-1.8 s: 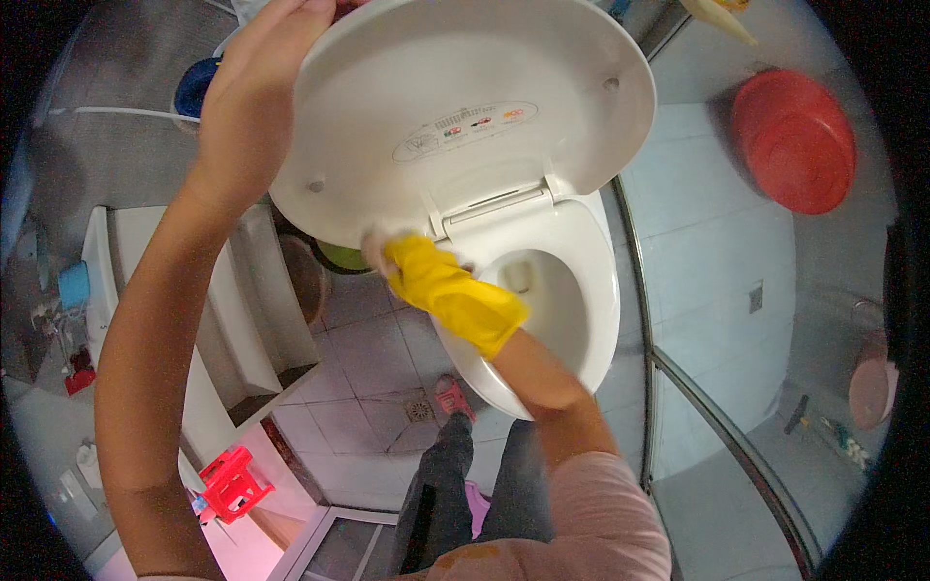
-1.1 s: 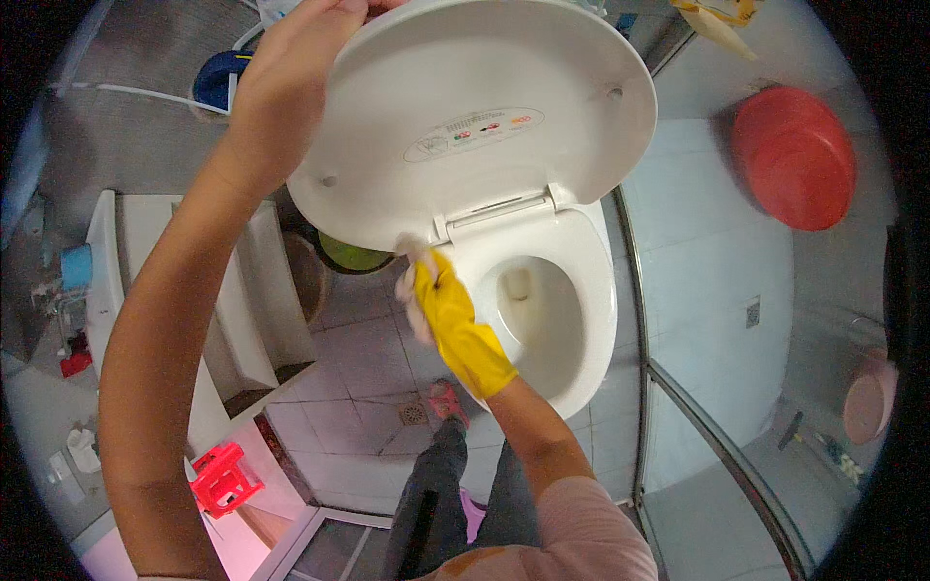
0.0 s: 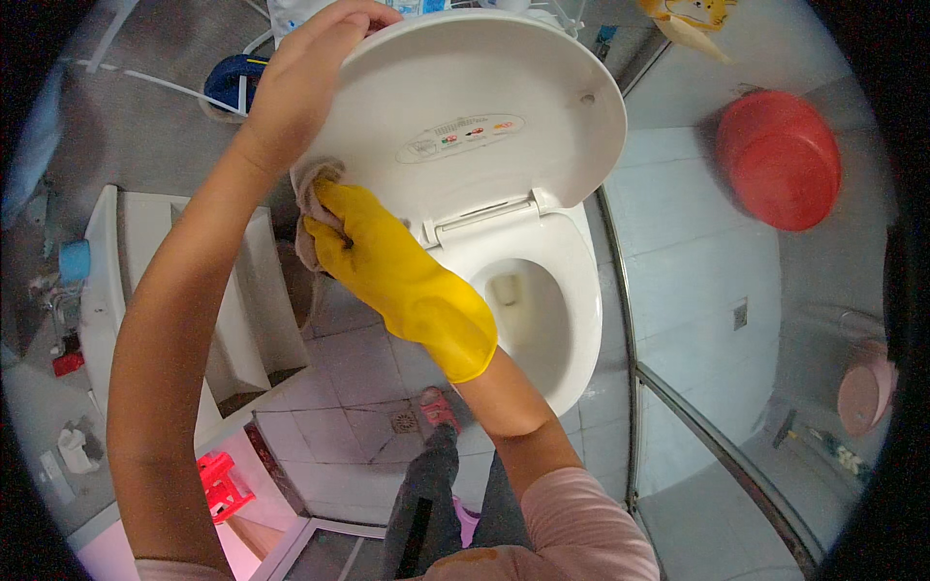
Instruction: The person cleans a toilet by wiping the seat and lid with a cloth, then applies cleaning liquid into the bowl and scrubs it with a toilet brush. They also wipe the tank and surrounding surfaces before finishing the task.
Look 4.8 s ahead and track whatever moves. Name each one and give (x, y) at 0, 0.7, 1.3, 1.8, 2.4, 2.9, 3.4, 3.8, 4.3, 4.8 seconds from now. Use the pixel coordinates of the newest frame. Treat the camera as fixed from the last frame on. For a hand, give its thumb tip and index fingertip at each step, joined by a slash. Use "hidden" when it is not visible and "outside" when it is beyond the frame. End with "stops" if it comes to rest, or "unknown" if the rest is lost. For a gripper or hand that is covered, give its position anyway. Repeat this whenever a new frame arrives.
pale pink cleaning cloth: (314, 211) (353, 195) (526, 249) (543, 182) (545, 176) (573, 202) (623, 212) (685, 377) (631, 370) (550, 356)
white toilet lid: (459, 129) (464, 128) (460, 131) (449, 136) (463, 135) (454, 136) (456, 137) (520, 326) (516, 313) (515, 308)
left hand: (343, 23)/(373, 27) (364, 22)/(401, 28) (350, 25)/(384, 32) (325, 37)/(364, 42) (352, 19)/(389, 26) (342, 28)/(378, 34) (341, 24)/(378, 37) (512, 481)/(528, 429) (536, 447)/(545, 434) (506, 390)/(512, 367)
right hand: (324, 228)/(317, 192) (357, 198)/(374, 162) (531, 221)/(521, 224) (568, 152)/(562, 151) (562, 150)/(563, 141) (599, 179)/(590, 147) (598, 208)/(642, 168) (673, 363)/(674, 340) (649, 348)/(636, 333) (553, 367)/(552, 343)

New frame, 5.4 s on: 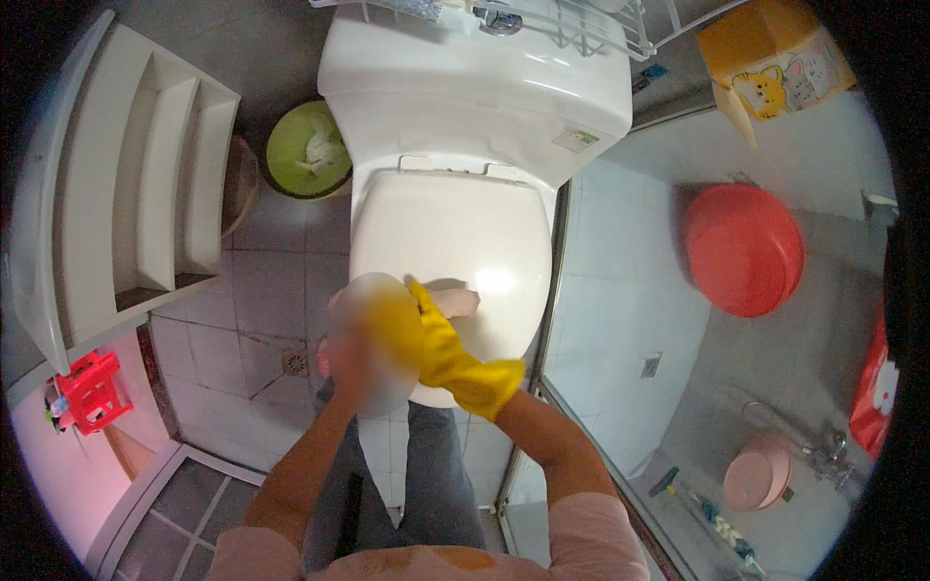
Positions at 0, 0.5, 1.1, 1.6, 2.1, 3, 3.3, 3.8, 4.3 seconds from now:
pale pink cleaning cloth: (439, 305) (434, 201) (396, 241) (466, 352) (506, 239) (465, 170) (451, 179) (436, 191) (436, 189)
left hand: (366, 350)/(367, 339) (359, 400)/(354, 393) (388, 409)/(382, 401) (337, 423)/(336, 419) (333, 356)/(328, 342) (441, 314)/(362, 277) (442, 319)/(364, 279) (450, 313)/(375, 279) (455, 308)/(382, 276)
right hand: (402, 335)/(391, 317) (413, 230)/(415, 206) (351, 272)/(345, 253) (457, 372)/(441, 358) (508, 267)/(519, 240) (461, 160)/(466, 154) (415, 157)/(423, 155) (369, 173)/(379, 176) (386, 167)/(394, 160)

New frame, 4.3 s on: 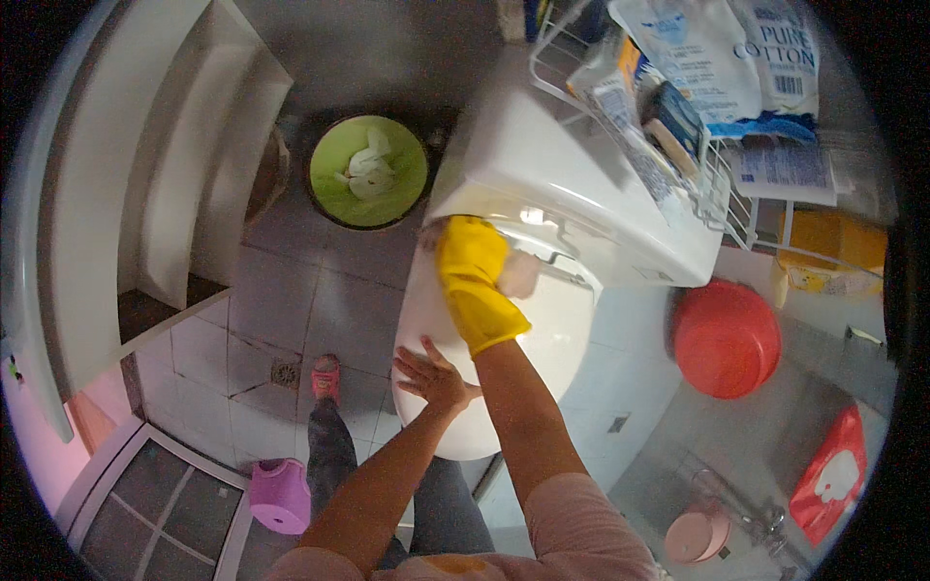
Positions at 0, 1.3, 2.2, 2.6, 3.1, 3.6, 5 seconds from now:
pale pink cleaning cloth: (497, 264) (568, 271) (514, 150) (509, 138) (637, 207) (703, 281) (640, 361)
left hand: (482, 376)/(417, 334) (445, 380)/(380, 328) (460, 381)/(399, 328) (475, 185)/(479, 132) (602, 249)/(625, 205) (676, 309)/(697, 289) (425, 417)/(427, 402)
right hand: (450, 227)/(458, 220) (573, 258)/(570, 255) (501, 219)/(506, 162) (502, 173)/(511, 127) (613, 254)/(637, 212) (697, 301)/(716, 280) (660, 348)/(645, 343)

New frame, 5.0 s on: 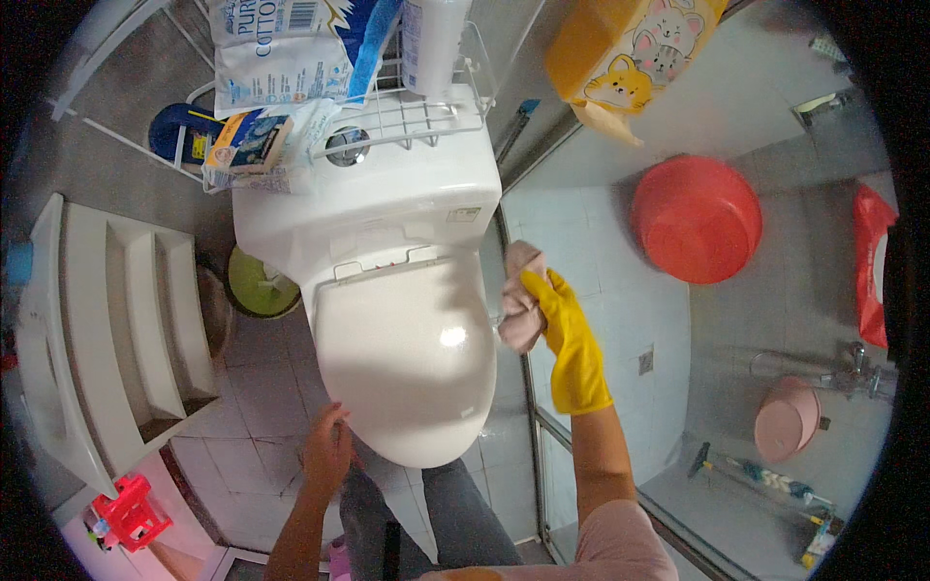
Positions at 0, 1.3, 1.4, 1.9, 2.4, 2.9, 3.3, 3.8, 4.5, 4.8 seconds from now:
pale pink cleaning cloth: (522, 296) (405, 390) (406, 372) (418, 392) (414, 368) (382, 377) (445, 328) (450, 175) (423, 307) (494, 209)
left hand: (346, 425)/(345, 413) (359, 409)/(350, 377) (333, 397)/(329, 363) (360, 430)/(364, 420) (396, 408)/(394, 394) (371, 398)/(376, 392) (417, 410)/(416, 385) (348, 432)/(348, 422) (283, 187)/(274, 152) (169, 193)/(143, 180)
right hand: (531, 272)/(522, 276) (462, 384)/(449, 359) (476, 376)/(470, 367) (471, 423)/(464, 414) (458, 376)/(471, 368) (412, 394)/(412, 381) (469, 334)/(462, 324) (453, 187)/(451, 171) (465, 291)/(467, 277) (523, 151)/(559, 124)

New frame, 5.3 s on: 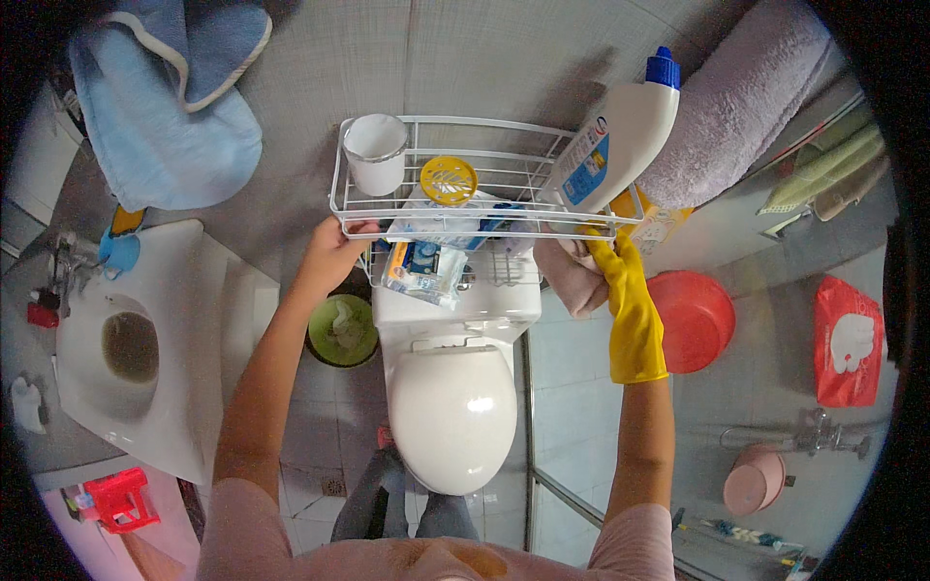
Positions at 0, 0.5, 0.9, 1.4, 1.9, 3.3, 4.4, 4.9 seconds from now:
pale pink cleaning cloth: (571, 272) (567, 264) (577, 263) (595, 273) (583, 294) (592, 403) (500, 193) (458, 197)
white wire rack with toiletries: (472, 208) (472, 208) (477, 199) (487, 207) (485, 238) (496, 350) (489, 370) (492, 383)
left hand: (370, 236)/(369, 221) (379, 231)/(356, 237) (376, 201)/(345, 225) (368, 189)/(338, 216) (370, 232)/(354, 246) (399, 361)/(400, 337) (440, 391)/(431, 380) (439, 400)/(435, 396)
right hand: (589, 232)/(588, 219) (592, 229)/(594, 212) (613, 228)/(612, 211) (626, 239)/(623, 225) (611, 267)/(610, 255) (612, 375)/(610, 370) (470, 196)/(474, 176) (433, 213)/(427, 198)

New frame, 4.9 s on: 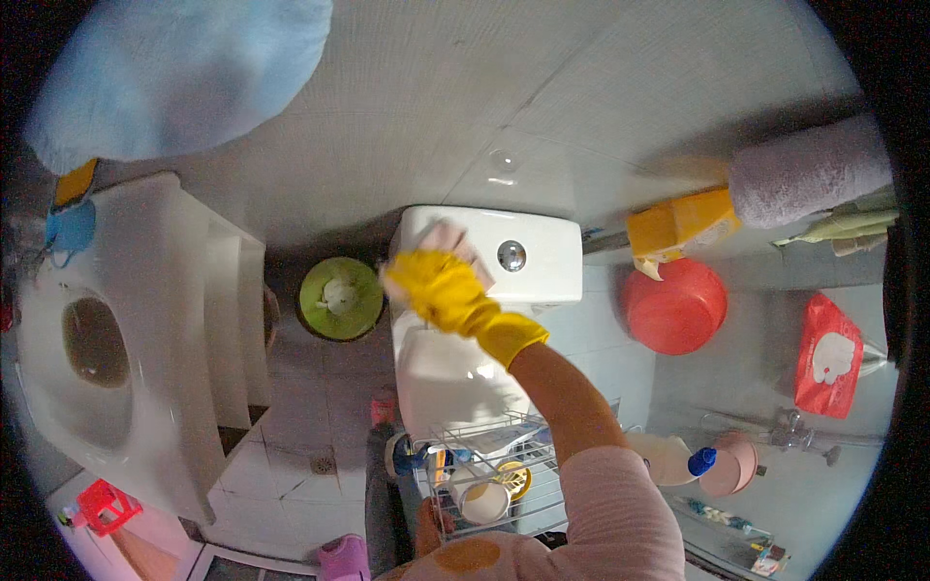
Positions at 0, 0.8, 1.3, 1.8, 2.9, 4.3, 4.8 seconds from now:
pale pink cleaning cloth: (439, 259) (432, 249) (419, 240) (482, 248) (554, 227) (549, 241) (434, 234)
left hand: (454, 511)/(443, 495) (453, 507)/(452, 498) (442, 505)/(445, 500) (429, 501)/(435, 500) (417, 502)/(430, 504) (421, 497)/(434, 501) (431, 502)/(441, 503)
right hand: (404, 289)/(391, 266) (398, 294)/(393, 269) (389, 255)/(385, 234) (463, 237)/(483, 209) (563, 211)/(568, 210) (538, 245)/(552, 226) (438, 238)/(441, 215)

